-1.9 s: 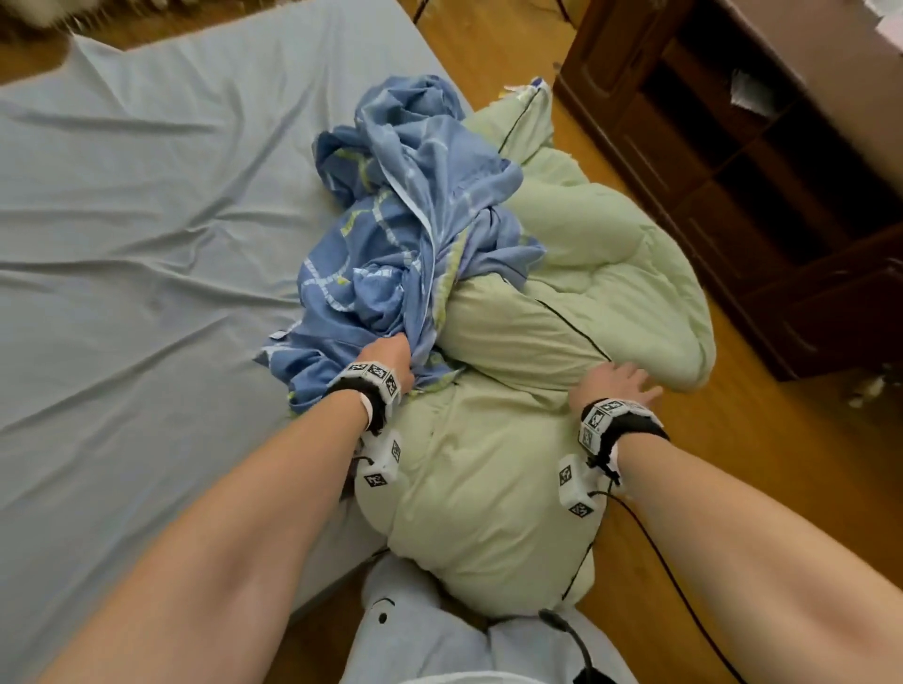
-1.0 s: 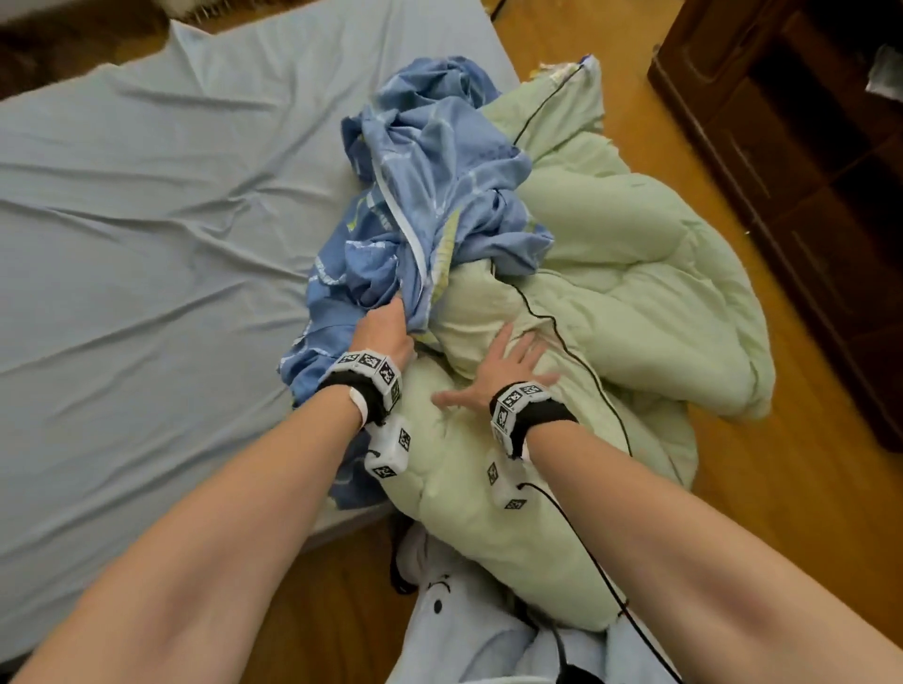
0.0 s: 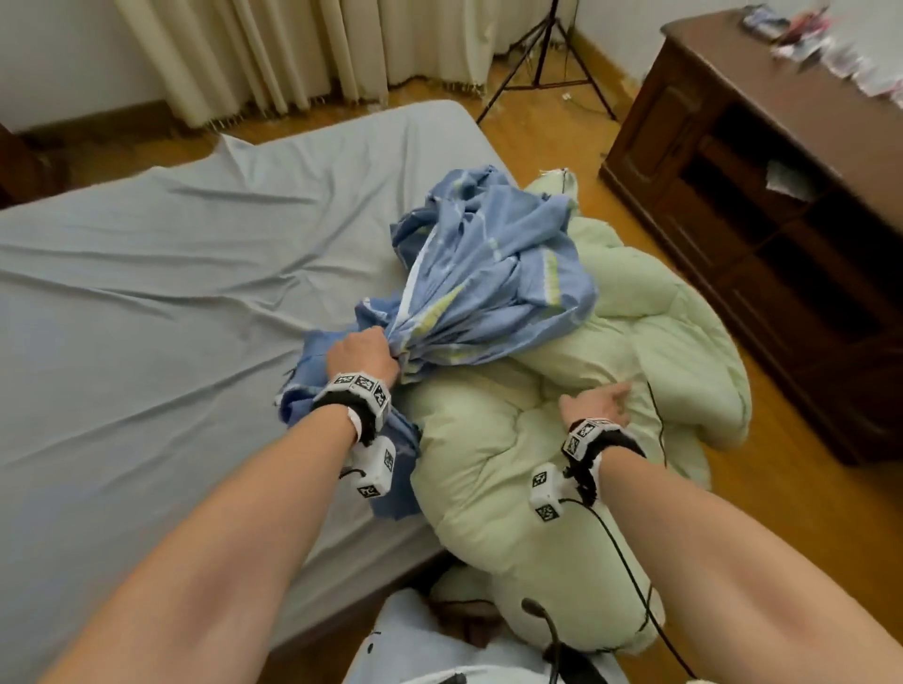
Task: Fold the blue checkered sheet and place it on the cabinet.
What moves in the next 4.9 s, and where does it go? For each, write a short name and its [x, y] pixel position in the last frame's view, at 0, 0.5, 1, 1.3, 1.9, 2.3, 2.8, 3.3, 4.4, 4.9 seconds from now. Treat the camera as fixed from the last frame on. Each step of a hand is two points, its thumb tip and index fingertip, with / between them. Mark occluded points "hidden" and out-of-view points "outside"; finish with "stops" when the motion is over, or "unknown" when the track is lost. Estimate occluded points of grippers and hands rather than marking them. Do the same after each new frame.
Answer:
blue checkered sheet: [466, 289] [470, 313] [380, 328] [348, 340] [397, 330] [408, 331] [401, 351] [406, 339] [243, 375] [193, 401]
light green duvet: [593, 374] [611, 384] [559, 400] [511, 420] [526, 383] [522, 364] [487, 373] [501, 371] [189, 513] [189, 513]
left hand: [382, 352]/[376, 346] [398, 400]/[377, 393] [251, 367]/[261, 363] [280, 409]/[277, 387] [370, 410]/[327, 377] [364, 428]/[361, 431] [357, 417]/[329, 431] [434, 422]/[408, 421] [94, 450]/[110, 429] outside
right hand: [571, 401]/[633, 388] [497, 413]/[502, 403] [592, 416]/[607, 402] [516, 435]/[534, 422] [516, 446]/[527, 435] [482, 429]/[513, 416] [446, 429]/[476, 411] [461, 435]/[488, 415] [240, 494]/[278, 468] [155, 494]/[204, 463]

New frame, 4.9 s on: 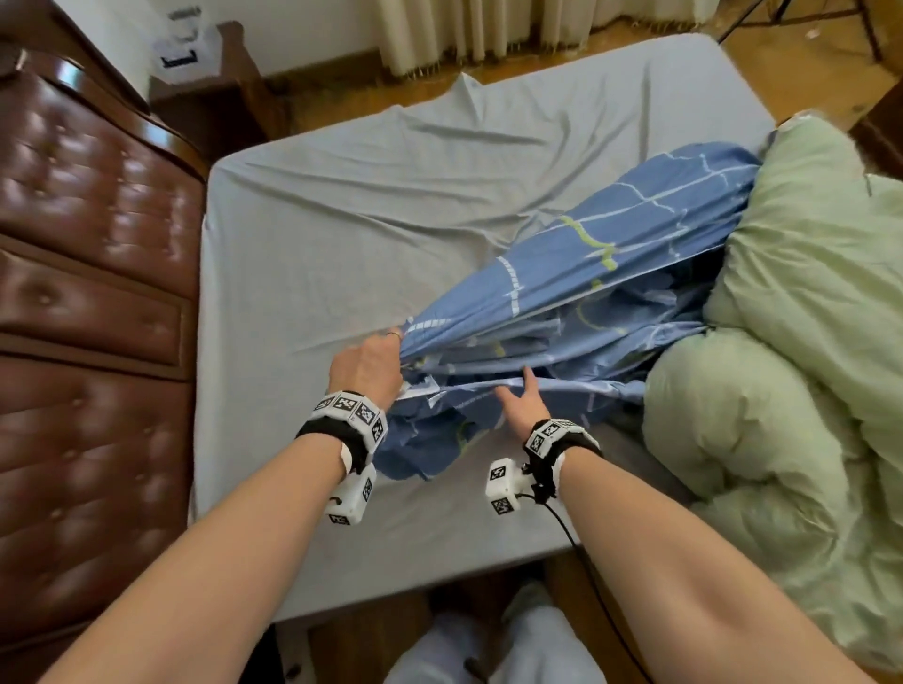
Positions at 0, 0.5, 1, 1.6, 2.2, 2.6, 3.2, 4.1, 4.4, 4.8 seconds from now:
blue checkered sheet: [564, 303] [539, 283] [402, 297] [376, 330] [427, 327] [397, 334] [284, 388] [307, 408] [327, 411] [370, 392]
left hand: [386, 356]/[397, 339] [276, 352]/[288, 337] outside [78, 450]/[65, 441] [33, 495]/[61, 503] outside [40, 579]/[38, 543] outside outside outside
right hand: [500, 388]/[527, 370] [374, 304]/[396, 316] [41, 310]/[49, 307] [214, 256]/[217, 259] [72, 501]/[81, 500] outside outside [30, 676]/[82, 636] outside outside/[75, 612]

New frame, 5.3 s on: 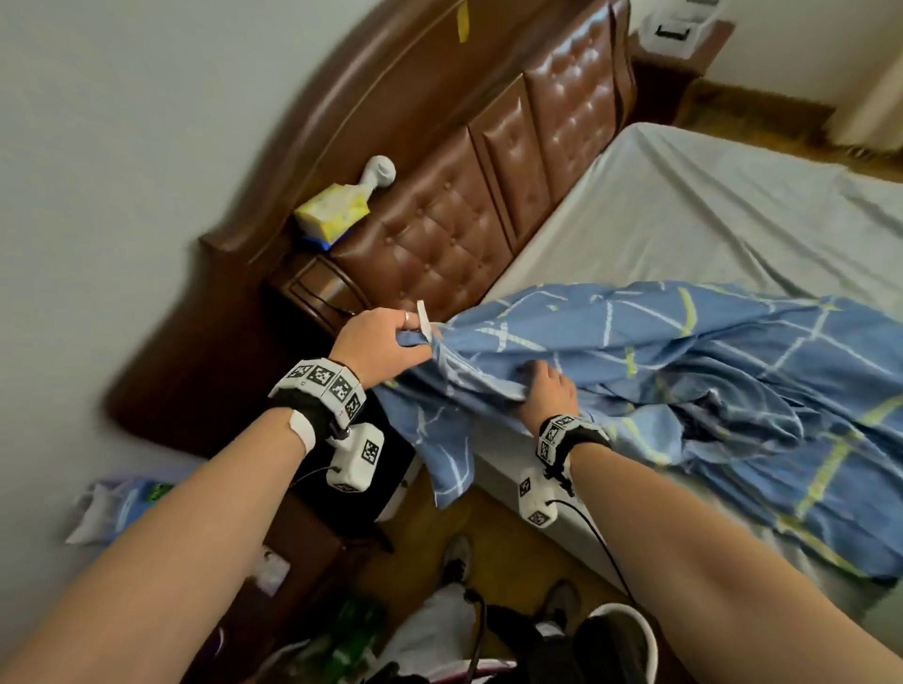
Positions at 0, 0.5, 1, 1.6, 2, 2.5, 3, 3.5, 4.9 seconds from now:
blue checkered sheet: [663, 374] [699, 380] [675, 363] [736, 384] [697, 386] [697, 386] [712, 383] [843, 372] outside
left hand: [435, 347]/[431, 341] [389, 372]/[384, 373] [604, 480]/[618, 393] [578, 428]/[590, 411] [679, 480]/[673, 419] [775, 425]/[785, 422] [770, 427]/[778, 429] outside outside
right hand: [519, 405]/[526, 371] [574, 405]/[585, 391] [615, 445]/[607, 415] [827, 499]/[809, 485] [780, 520]/[756, 505] [893, 455]/[893, 469] [836, 424]/[833, 420] outside outside

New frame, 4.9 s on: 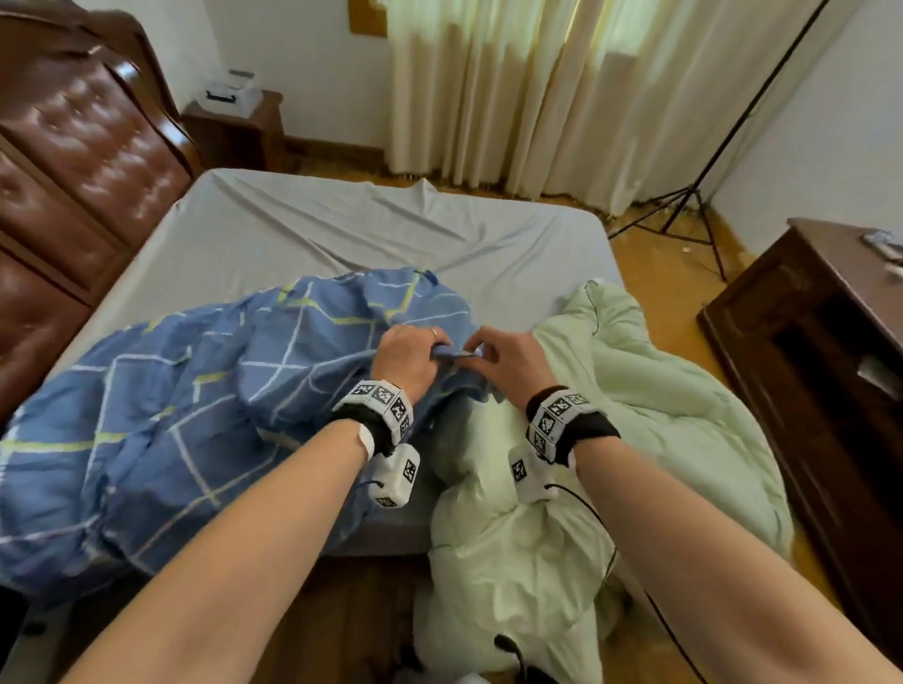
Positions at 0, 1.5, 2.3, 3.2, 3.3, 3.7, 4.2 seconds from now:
blue checkered sheet: [247, 388] [538, 504] [772, 509] [789, 394] [766, 387] [752, 375] [716, 310]
left hand: [445, 357]/[453, 342] [730, 429]/[716, 424] outside/[895, 456] outside outside outside outside
right hand: [456, 358]/[470, 354] [804, 372]/[781, 397] outside [859, 396]/[873, 404] [859, 377]/[874, 378] [888, 326]/[884, 339] [846, 310]/[853, 319]

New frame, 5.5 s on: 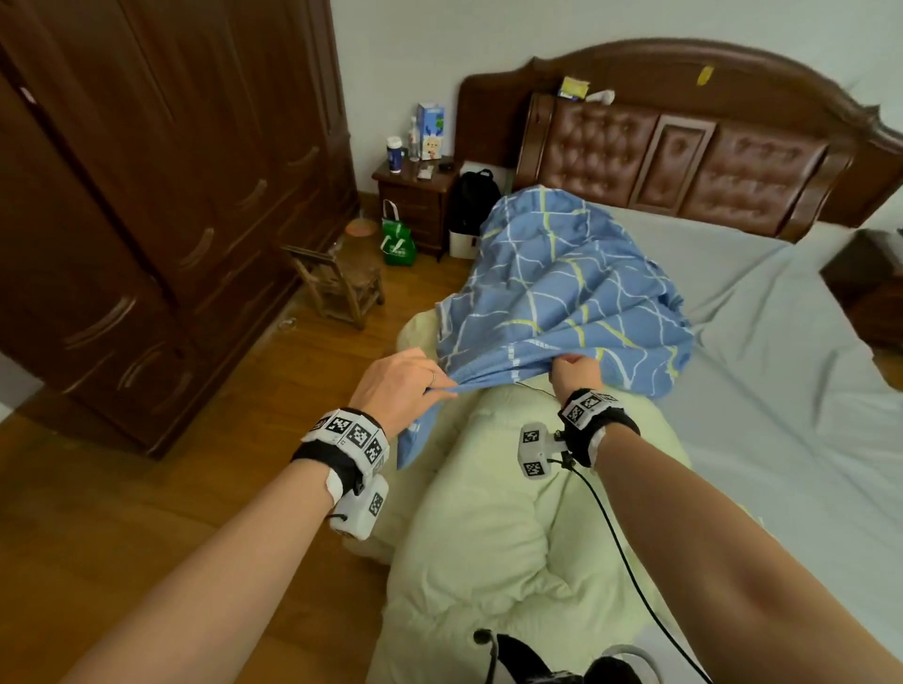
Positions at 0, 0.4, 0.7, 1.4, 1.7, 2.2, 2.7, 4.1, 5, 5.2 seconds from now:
blue checkered sheet: [564, 296] [573, 279] [591, 288] [704, 306] [739, 311] [772, 355] [828, 376] outside outside outside
left hand: [454, 396]/[451, 389] [519, 408]/[516, 329] [520, 345]/[521, 358] [574, 416]/[582, 428] [548, 428]/[562, 435] [757, 458]/[737, 372] [796, 435]/[820, 459] outside outside outside
right hand: [562, 366]/[549, 370] [547, 337]/[539, 325] [594, 349]/[593, 349] [602, 354]/[594, 360] [722, 348]/[721, 373] [835, 350]/[811, 396] [744, 467]/[733, 465] outside outside outside

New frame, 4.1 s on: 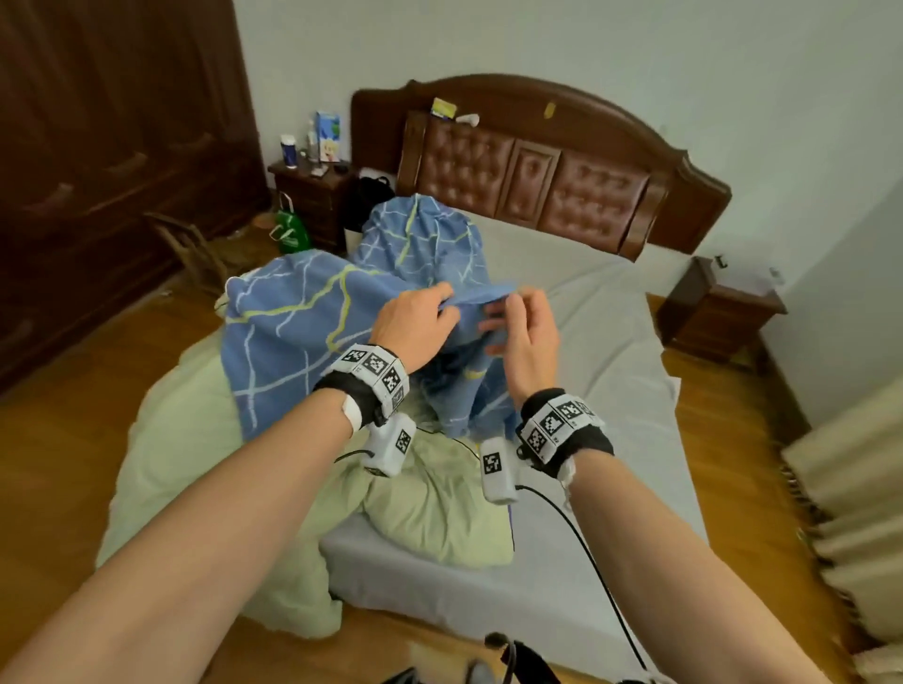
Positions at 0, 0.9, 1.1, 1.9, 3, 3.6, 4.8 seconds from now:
blue checkered sheet: [388, 296] [514, 319] [509, 356] [622, 340] [716, 417] [854, 423] outside
left hand: [450, 306]/[439, 315] [453, 402]/[440, 377] [593, 419]/[584, 377] [626, 377]/[618, 369] [762, 483]/[761, 477] [862, 543]/[880, 538] outside
right hand: [513, 298]/[503, 303] [579, 333]/[601, 363] [597, 395]/[613, 387] [675, 399]/[661, 386] [767, 524]/[747, 513] [894, 571]/[883, 555] outside

